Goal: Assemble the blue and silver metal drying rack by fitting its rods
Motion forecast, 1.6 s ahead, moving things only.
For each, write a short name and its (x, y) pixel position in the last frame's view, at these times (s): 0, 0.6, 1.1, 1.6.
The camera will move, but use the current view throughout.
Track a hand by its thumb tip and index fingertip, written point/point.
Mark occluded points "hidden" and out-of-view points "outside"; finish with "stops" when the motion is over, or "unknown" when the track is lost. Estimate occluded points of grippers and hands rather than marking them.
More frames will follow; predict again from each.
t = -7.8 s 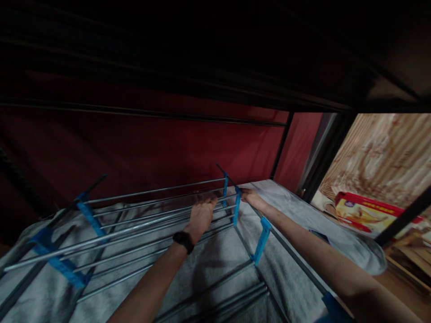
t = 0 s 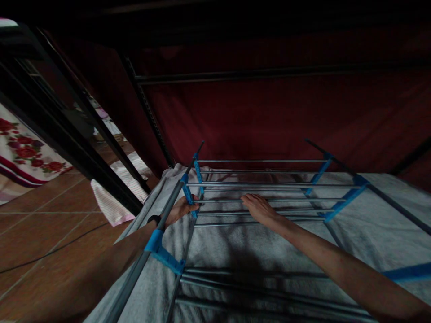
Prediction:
left hand: (201, 206)/(197, 204) (203, 203)/(196, 205) (201, 194)/(196, 204) (201, 192)/(196, 205)
right hand: (246, 204)/(242, 206) (231, 203)/(224, 202) (210, 201)/(203, 200) (209, 200)/(204, 200)

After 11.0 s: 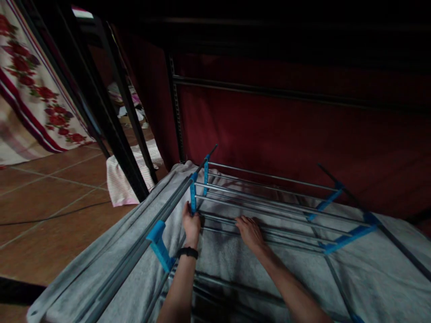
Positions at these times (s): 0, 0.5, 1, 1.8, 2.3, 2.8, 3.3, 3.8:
silver metal rod: (259, 225) (257, 224) (252, 220) stops
right hand: (237, 225)/(234, 224) (224, 221)/(220, 216) (203, 214)/(201, 213) (203, 213)/(198, 209) (197, 210)/(196, 212) stops

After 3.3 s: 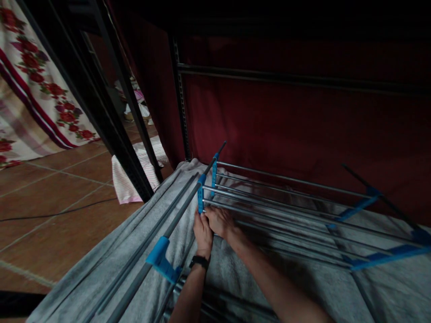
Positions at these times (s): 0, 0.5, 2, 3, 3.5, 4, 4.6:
silver metal rod: (269, 231) (270, 231) (280, 233) stops
silver metal rod: hidden hidden (276, 248) (276, 248) (276, 248) (274, 251) (291, 300)
left hand: (202, 213)/(203, 208) (202, 214)/(204, 209) (203, 222)/(203, 218) unknown
right hand: (204, 214)/(204, 215) (205, 213)/(204, 216) (236, 231)/(231, 228) (231, 229)/(230, 226) (236, 231)/(233, 227) (255, 247)/(251, 242) (271, 283)/(255, 267)

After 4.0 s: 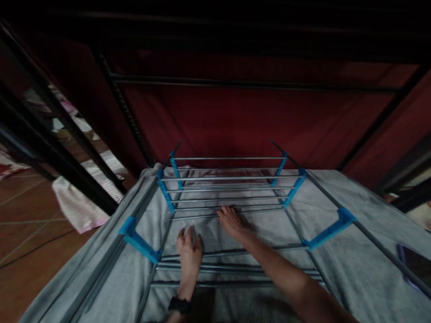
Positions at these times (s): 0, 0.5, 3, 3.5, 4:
silver metal rod: (229, 214) (232, 232) (279, 253) (276, 247) (249, 250)
left hand: (194, 237)/(190, 227) (182, 289)/(185, 273) unknown
right hand: (220, 218)/(217, 217) (227, 233)/(216, 229) (254, 250)/(259, 244) (254, 246)/(258, 240) (263, 243)/(254, 233)

